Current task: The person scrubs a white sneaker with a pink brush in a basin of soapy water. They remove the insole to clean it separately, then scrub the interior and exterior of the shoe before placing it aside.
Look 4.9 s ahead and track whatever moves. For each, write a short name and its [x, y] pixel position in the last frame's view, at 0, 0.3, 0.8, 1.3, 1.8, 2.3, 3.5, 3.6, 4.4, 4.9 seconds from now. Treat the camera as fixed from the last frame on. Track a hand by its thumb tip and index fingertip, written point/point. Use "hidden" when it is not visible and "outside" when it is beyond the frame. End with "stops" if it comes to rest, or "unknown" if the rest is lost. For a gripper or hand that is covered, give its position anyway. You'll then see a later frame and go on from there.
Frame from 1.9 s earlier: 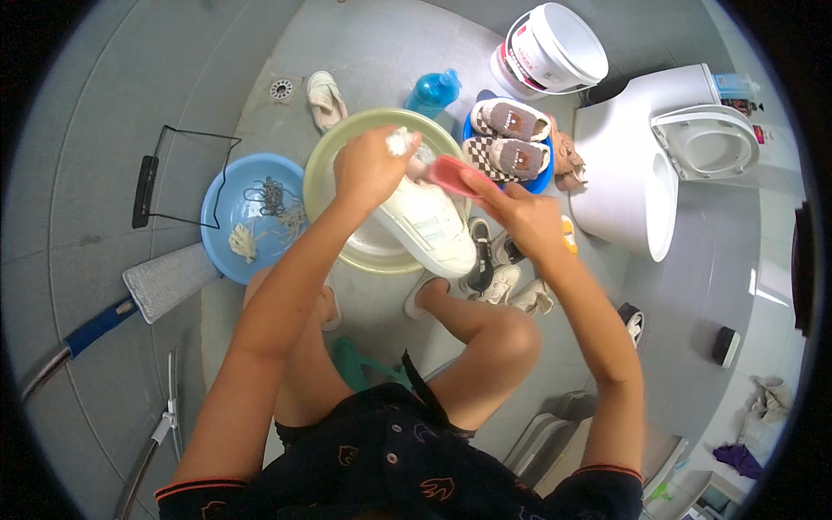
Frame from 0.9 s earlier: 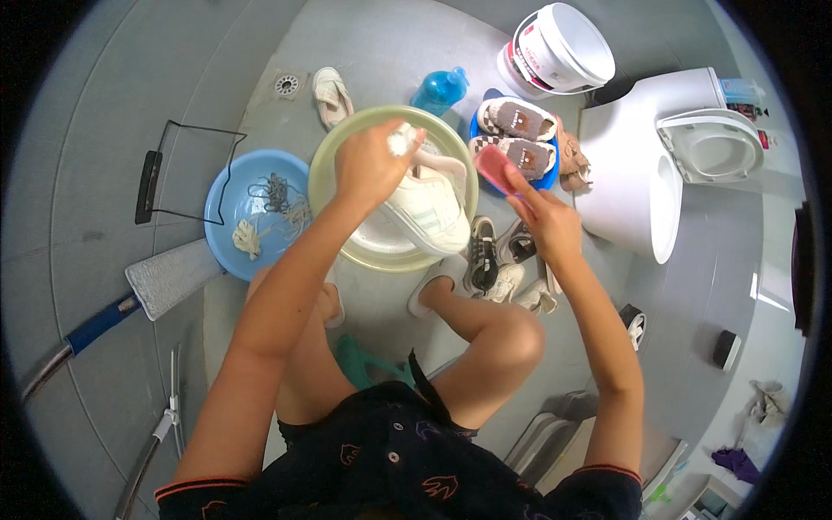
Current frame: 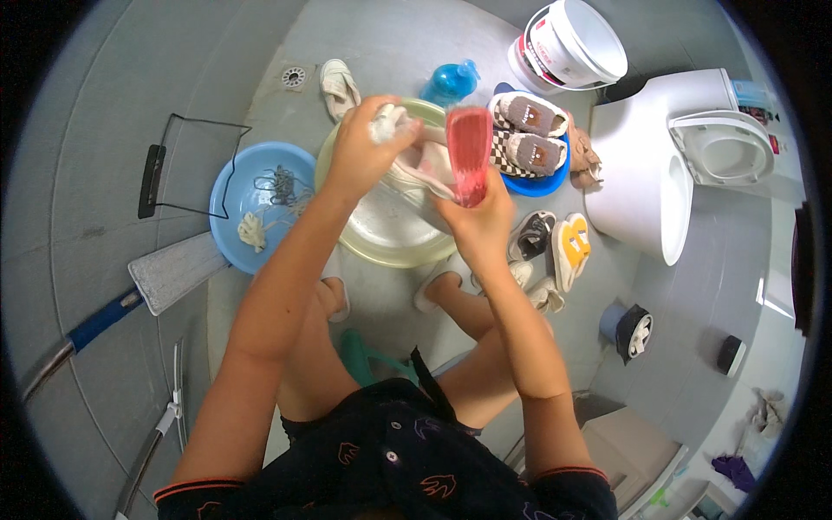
white sneaker: [422, 164] [451, 158] [463, 148] [429, 110] [399, 126] [417, 139] [433, 209] [432, 207] [451, 128] [464, 115]
pink scrub brush: [469, 159] [429, 200] [402, 248] [460, 182] [455, 203] [531, 153] [437, 118] [441, 116] [497, 182] [448, 136]
left hand: [407, 121]/[386, 105] [416, 127]/[438, 135] [400, 123]/[425, 117] [398, 120]/[421, 111] [362, 106]/[384, 107] [372, 107]/[386, 119] [438, 178]/[442, 171] [438, 178]/[445, 173] [394, 111]/[447, 115] [399, 123]/[439, 118]
right hand: [437, 197]/[460, 175] [439, 202]/[453, 208] [445, 216]/[452, 227] [454, 220]/[478, 173] [453, 232]/[464, 184] [485, 181]/[515, 169] [428, 155]/[452, 134] [427, 156]/[450, 135] [492, 211]/[519, 163] [442, 182]/[448, 134]

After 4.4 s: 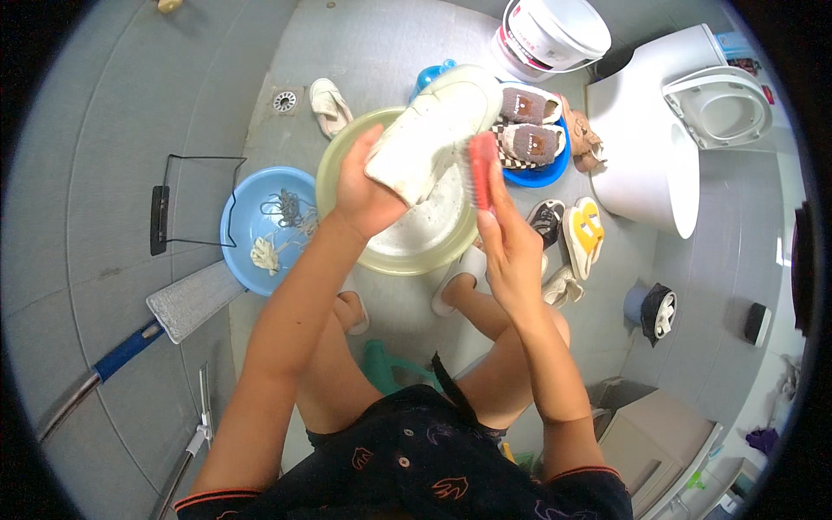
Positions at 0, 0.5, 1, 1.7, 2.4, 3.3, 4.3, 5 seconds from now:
white sneaker: [432, 133] [443, 118] [430, 123] [413, 130] [407, 124] [426, 122] [373, 131] [368, 151]
pink scrub brush: [482, 179] [430, 140] [417, 158] [446, 125] [426, 153] [392, 161] [444, 126] [418, 142]
left hand: [373, 125]/[427, 120] [381, 135]/[420, 124] [372, 137]/[414, 125] [364, 130]/[405, 118] [354, 133]/[397, 115] [360, 133]/[400, 119] [402, 144]/[420, 142] [432, 175]/[425, 140]
right hand: [482, 209]/[501, 157] [431, 187]/[429, 139] [438, 189]/[429, 146] [431, 174]/[434, 127] [433, 189]/[437, 138] [403, 208]/[397, 158] [456, 161]/[453, 109] [446, 178]/[442, 122]

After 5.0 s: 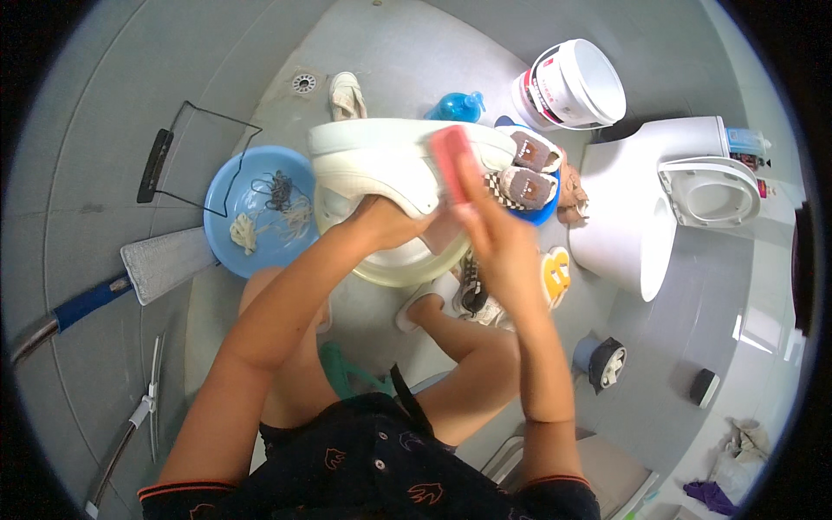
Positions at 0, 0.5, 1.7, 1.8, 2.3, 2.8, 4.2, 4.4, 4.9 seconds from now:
white sneaker: [397, 159] [397, 164] [420, 165] [431, 168] [424, 193] [422, 178] [464, 202] [467, 195] [428, 183]
pink scrub brush: [455, 166] [477, 166] [520, 209] [536, 216] [476, 198] [488, 189] [510, 242] [522, 238] [515, 200]
left hand: [452, 198]/[451, 164] [460, 213]/[464, 169] [447, 204]/[448, 184] [432, 176]/[441, 176] [387, 152]/[416, 152] [383, 149]/[416, 154] [440, 246]/[450, 236] [444, 249]/[453, 225] [453, 236]/[456, 224]
right hand: [471, 206]/[483, 156] [475, 199]/[485, 153] [514, 234]/[530, 201] [524, 242]/[545, 209] [466, 233]/[488, 188] [454, 236]/[476, 195] [469, 256]/[482, 247] [474, 250]/[496, 236] [469, 223]/[492, 203]

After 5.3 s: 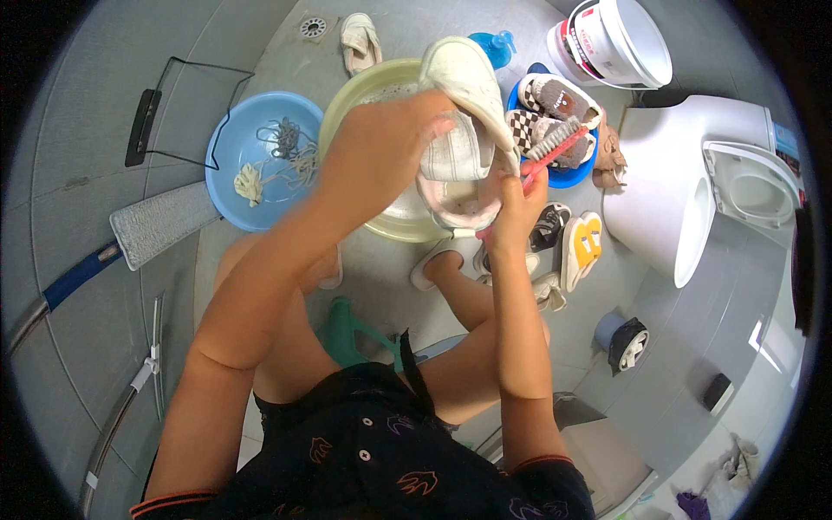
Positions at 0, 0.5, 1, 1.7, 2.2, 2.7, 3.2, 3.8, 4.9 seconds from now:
white sneaker: [465, 130] [486, 133] [494, 135] [479, 146] [508, 115] [504, 159] [521, 140] [511, 144] [436, 197]
pink scrub brush: [546, 153] [561, 161] [559, 165] [552, 158] [574, 163] [569, 168] [576, 174] [566, 171] [508, 176]
white insole: hidden [479, 151] [485, 158] [475, 144] [505, 212] [450, 100] [346, 36] [401, 132] [401, 132]
left hand: [443, 134]/[442, 119] [459, 239]/[462, 227] [468, 188]/[471, 165] [461, 160]/[454, 148] [483, 285]/[494, 265] [331, 80]/[351, 69] [254, 36]/[279, 33] [477, 168]/[487, 158] [438, 124]/[416, 101]
right hand: [507, 174]/[515, 167] [519, 166]/[527, 160] [517, 168]/[525, 170] [510, 165]/[521, 170] [535, 163]/[541, 173] [533, 163]/[535, 166] [548, 166]/[548, 165] [532, 167]/[535, 168] [473, 215]/[478, 195]

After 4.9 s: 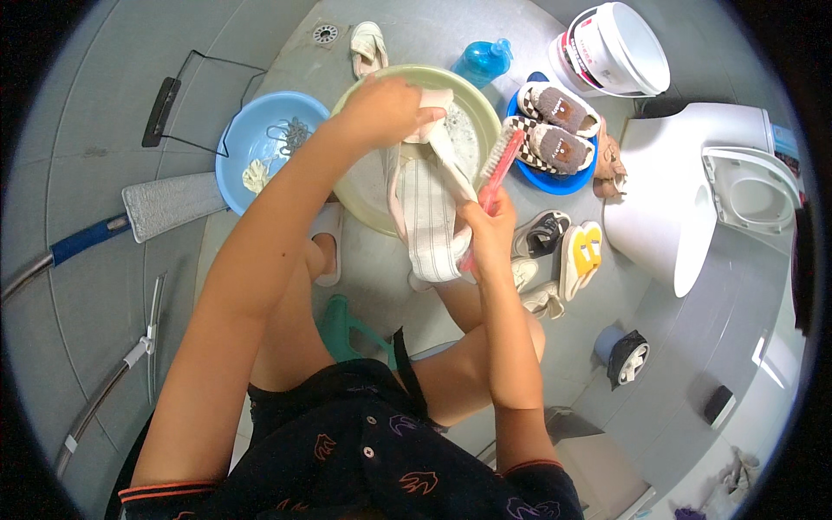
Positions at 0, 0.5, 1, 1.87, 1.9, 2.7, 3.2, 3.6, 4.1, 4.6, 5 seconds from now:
white sneaker: [429, 188] [460, 166] [463, 169] [462, 162] [464, 164] [454, 168] [458, 162] [453, 146] [462, 142] [468, 162] [453, 165]
pink scrub brush: [498, 169] [521, 165] [524, 171] [529, 166] [529, 166] [514, 165] [521, 164] [517, 159] [528, 162] [527, 162] [513, 157]
left hand: [433, 120]/[414, 100] [461, 158]/[454, 151] [439, 159]/[449, 150] [462, 140]/[464, 141] [462, 142]/[464, 142] [465, 140]/[466, 124] [451, 192]/[458, 155] [464, 168]/[472, 137] [483, 184]/[474, 182] [455, 163]/[461, 154] [475, 164]/[478, 155]
right hand: [464, 205]/[469, 188] [481, 185]/[490, 178] [482, 194]/[489, 183] [487, 185]/[499, 178] [488, 185]/[500, 179] [476, 193]/[486, 183] [485, 193]/[495, 190] [482, 190]/[489, 182] [491, 183]/[501, 175] [492, 184]/[501, 186] [475, 188]/[490, 185]

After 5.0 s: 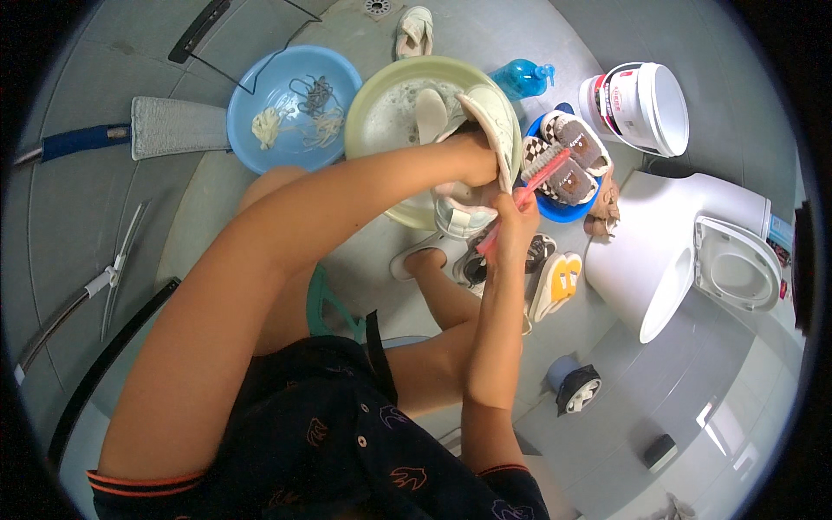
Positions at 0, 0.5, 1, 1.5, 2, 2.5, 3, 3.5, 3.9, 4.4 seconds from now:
white sneaker: [478, 166] [476, 153] [480, 157] [490, 145] [502, 136] [511, 132] [509, 126] [510, 125] [524, 129] [506, 135]
pink scrub brush: [539, 175] [534, 175] [538, 169] [548, 177] [559, 177] [572, 183] [575, 185] [573, 184] [595, 210] [596, 215]
left hand: [497, 171]/[500, 164] [474, 168]/[480, 158] [465, 164]/[473, 156] [462, 204]/[466, 203] [502, 215]/[489, 199] [472, 236]/[488, 205] [473, 229]/[491, 204] [476, 219]/[484, 207] [472, 242]/[478, 231] [462, 255]/[470, 246]
right hand: [495, 193]/[511, 194] [494, 194]/[503, 194] [498, 186]/[506, 177] [507, 190]/[521, 194] [516, 187]/[530, 188] [527, 191]/[542, 200] [525, 198]/[545, 200] [525, 194]/[543, 197] [536, 217]/[557, 210] [528, 233]/[553, 221]

